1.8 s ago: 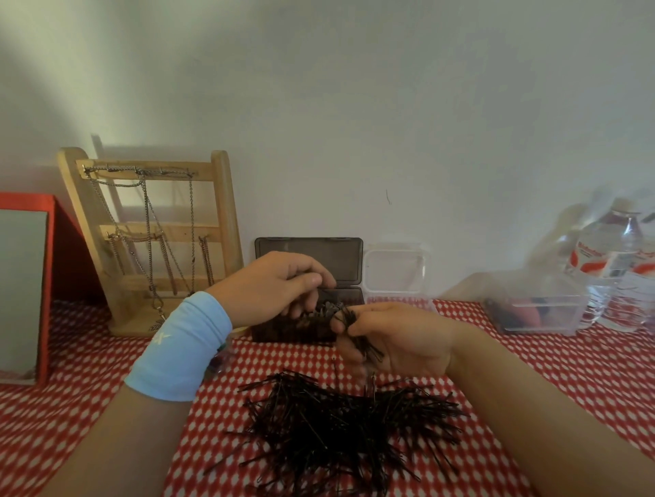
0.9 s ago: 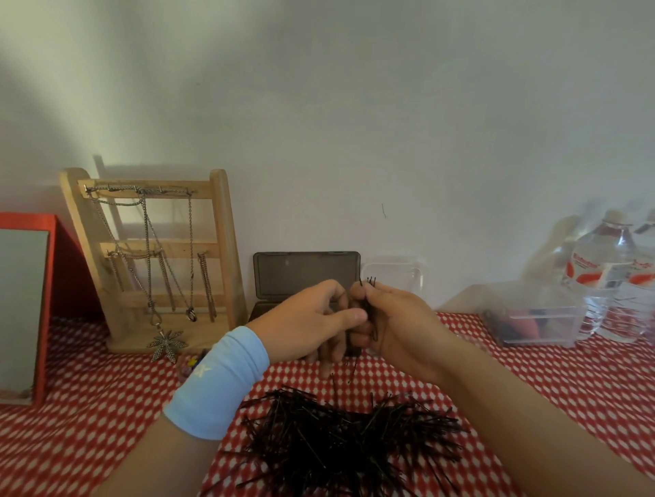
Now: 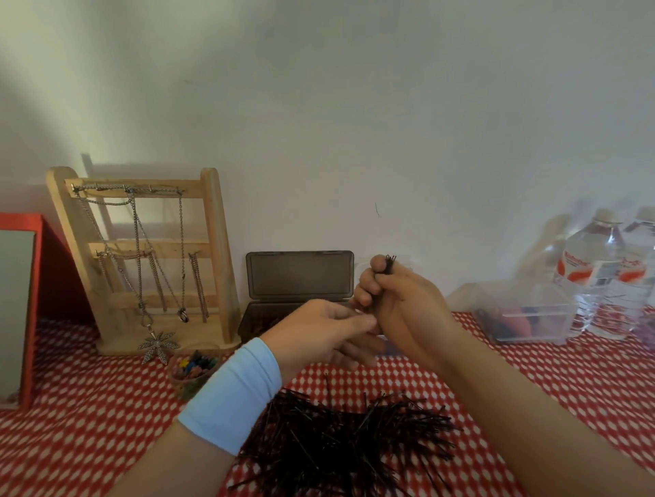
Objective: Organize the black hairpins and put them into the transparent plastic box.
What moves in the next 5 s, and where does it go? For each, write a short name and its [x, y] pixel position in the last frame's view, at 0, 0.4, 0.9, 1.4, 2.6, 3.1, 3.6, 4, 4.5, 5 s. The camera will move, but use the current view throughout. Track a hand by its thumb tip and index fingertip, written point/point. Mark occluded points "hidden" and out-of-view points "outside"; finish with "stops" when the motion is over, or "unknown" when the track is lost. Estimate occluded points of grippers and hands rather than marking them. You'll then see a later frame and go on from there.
bunch of black hairpins: [384, 279] [390, 278] [386, 333] [386, 333] [386, 333] [386, 333] [386, 333] hidden hidden hidden
bunch of black hairpins: hidden hidden hidden hidden hidden hidden [351, 402] [365, 380] [355, 366] [345, 340]
pile of black hairpins: [336, 443] [336, 443] [336, 443] [336, 443] [335, 456] [327, 452] [321, 447] stops
left hand: [374, 318]/[381, 334] [361, 316]/[369, 328] [363, 320]/[375, 304] [296, 360]/[316, 361] [347, 458]/[340, 389] [338, 425]/[316, 397] [320, 431]/[313, 395] [316, 429]/[318, 394] [339, 372]/[331, 373] [326, 314]/[341, 294]
right hand: [373, 280]/[376, 271] [382, 276]/[372, 273] [392, 318]/[379, 301] [351, 368]/[312, 363] [374, 433]/[343, 380] [355, 467]/[327, 393] [351, 423]/[334, 396] [357, 395]/[353, 390] [340, 367]/[337, 380] [334, 336]/[329, 344]

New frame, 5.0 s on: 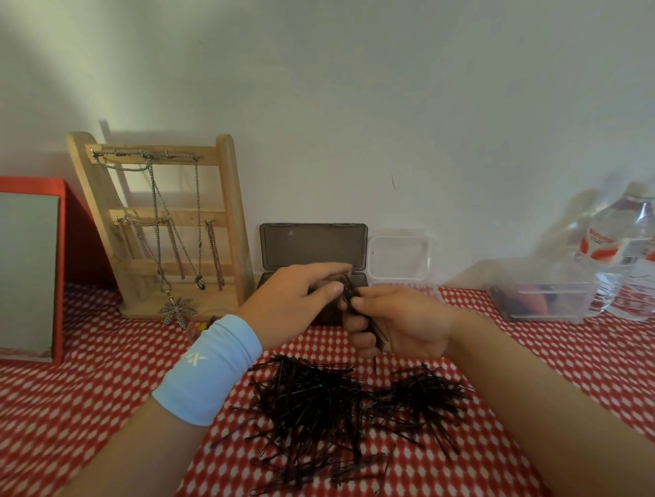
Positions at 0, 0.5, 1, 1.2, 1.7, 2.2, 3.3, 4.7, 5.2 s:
bunch of black hairpins: [358, 307] [362, 315] [368, 302] [385, 261] [385, 256] [380, 268] [402, 305] hidden hidden
bunch of black hairpins: hidden hidden hidden hidden hidden hidden hidden [410, 377] [415, 331]
left hand: [339, 283]/[355, 263] [341, 285]/[354, 279] [344, 279]/[361, 265] [372, 317]/[381, 310] [359, 297]/[373, 307] [353, 291]/[372, 298] [384, 298]/[392, 279] [404, 377]/[407, 373] [406, 332]/[405, 333]
right hand: [347, 304]/[341, 311] [347, 311]/[338, 318] [351, 297]/[349, 297] [375, 254]/[371, 248] [374, 252]/[368, 249] [369, 263]/[357, 265] [407, 283]/[393, 270] [414, 375]/[398, 354] [412, 338]/[399, 342]

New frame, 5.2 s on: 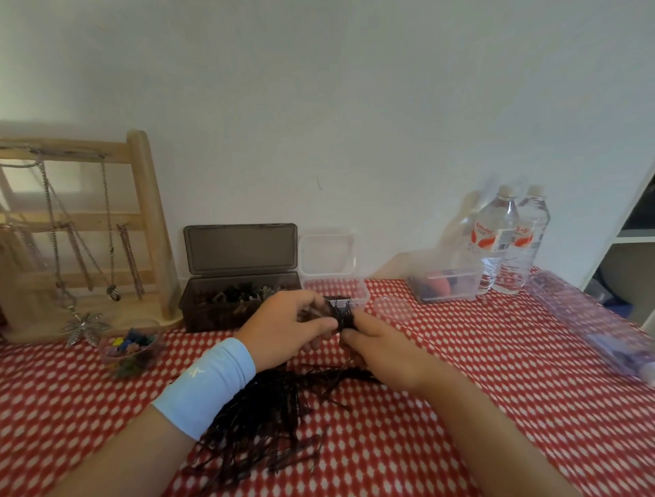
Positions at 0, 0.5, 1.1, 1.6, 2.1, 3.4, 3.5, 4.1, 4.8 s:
bunch of black hairpins: [343, 319] [352, 321] [342, 335] [343, 346] [347, 338] [325, 244] [322, 243] [321, 263] [330, 292]
left hand: [335, 321]/[334, 322] [304, 331]/[311, 324] [334, 303]/[320, 299] [335, 303]/[356, 292] [330, 296]/[355, 294] [314, 286]/[335, 284] [312, 282]/[333, 280] [270, 241]/[289, 230] [313, 279]/[327, 267]
right hand: [340, 326]/[329, 331] [345, 321]/[343, 337] [336, 341]/[327, 341] [325, 330]/[314, 332] [336, 329]/[321, 334] [317, 235]/[305, 239] [314, 233]/[302, 236] [311, 269]/[308, 264] [330, 283]/[316, 275]

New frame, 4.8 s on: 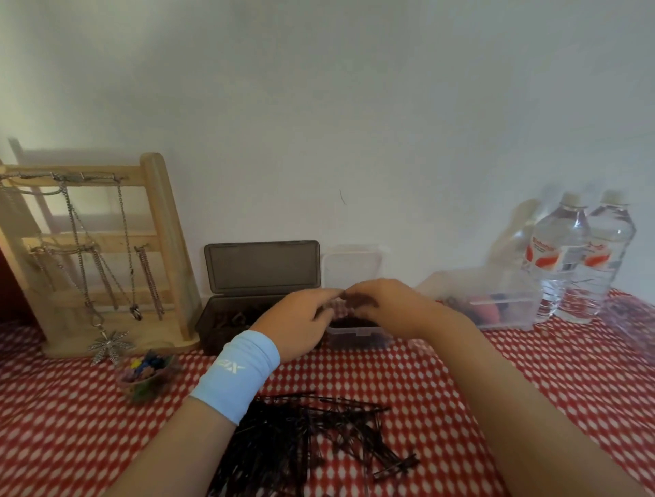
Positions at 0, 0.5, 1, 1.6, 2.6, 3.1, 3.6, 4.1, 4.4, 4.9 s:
bunch of black hairpins: hidden hidden hidden hidden hidden hidden [325, 424] [336, 408] [350, 385] [359, 384]
pile of black hairpins: [281, 439] [281, 439] [272, 460] [275, 472] [272, 478] [268, 474] [250, 473] [251, 473] [253, 462] [253, 462]
left hand: [333, 303]/[350, 289] [335, 313]/[341, 310] [326, 428]/[327, 387] [336, 453]/[336, 390] [347, 441]/[348, 379] [322, 490]/[327, 395] [303, 476]/[304, 406] [302, 468]/[315, 395] [325, 403]/[326, 364] [340, 350]/[340, 354]
right hand: [354, 308]/[339, 298] [359, 301]/[345, 308] [370, 470]/[333, 390] [383, 453]/[357, 387] [368, 419]/[350, 408] [341, 441]/[332, 403] [316, 443]/[301, 398] [345, 419]/[335, 390] [347, 392]/[340, 390] [332, 360]/[333, 390]

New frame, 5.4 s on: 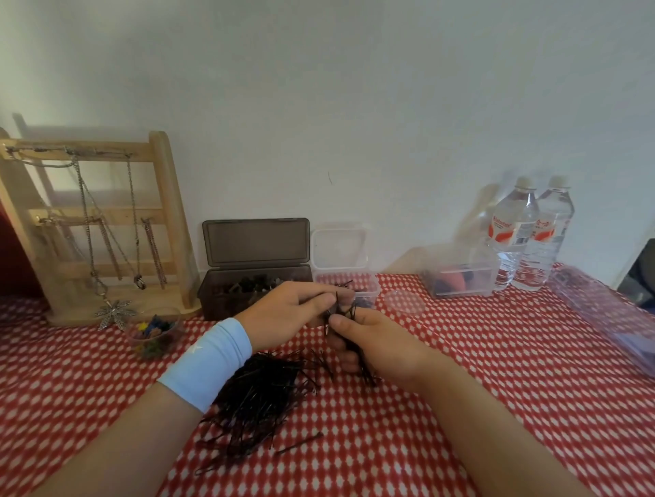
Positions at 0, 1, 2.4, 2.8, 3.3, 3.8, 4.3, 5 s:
bunch of black hairpins: [350, 333] [355, 334] [388, 288] [369, 294] [374, 271] [334, 274] [339, 291] [339, 291]
left hand: [332, 296]/[352, 291] [341, 292]/[361, 290] [363, 313]/[387, 309] [339, 295]/[375, 308] [330, 290]/[349, 311] [322, 276]/[330, 256] [331, 290]/[341, 276] [257, 377]/[268, 356]
right hand: [330, 315]/[328, 339] [333, 314]/[324, 319] [378, 270]/[369, 276] [358, 286]/[347, 292] [364, 266]/[352, 269] [337, 283]/[332, 279] [351, 274]/[337, 277] [259, 427]/[240, 353]

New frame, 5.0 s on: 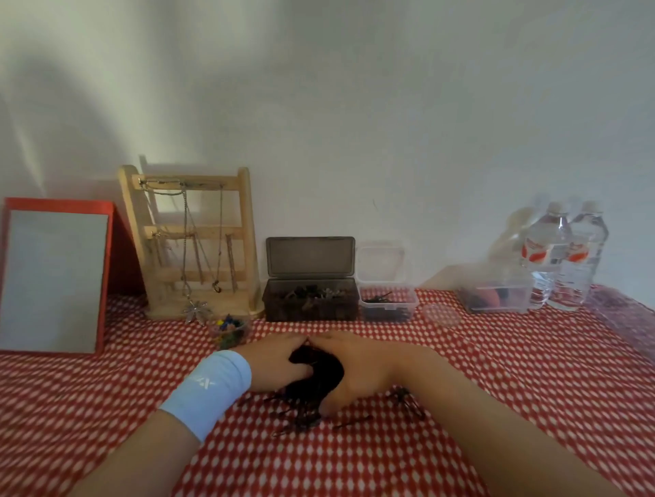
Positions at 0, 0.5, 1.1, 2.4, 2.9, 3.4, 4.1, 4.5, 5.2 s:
bunch of black hairpins: hidden hidden hidden [393, 343] [398, 341] [399, 324] [389, 313] [379, 315] [378, 312]
pile of black hairpins: [313, 379] [279, 398] [360, 402] [408, 365] [390, 355] stops
left hand: [314, 367]/[322, 352] [264, 398]/[271, 347] [319, 372]/[333, 354] [379, 353]/[388, 334] [379, 346]/[374, 334] [366, 322]/[370, 318] [373, 315]/[374, 316] [362, 301]/[364, 294] [367, 291]/[388, 274]
right hand: [320, 404]/[300, 346] [294, 426]/[287, 334] [336, 382]/[338, 362] [382, 364]/[372, 336] [394, 351]/[382, 336] [392, 322]/[385, 326] [386, 309]/[383, 326] [369, 323]/[357, 322] [367, 315]/[363, 331]

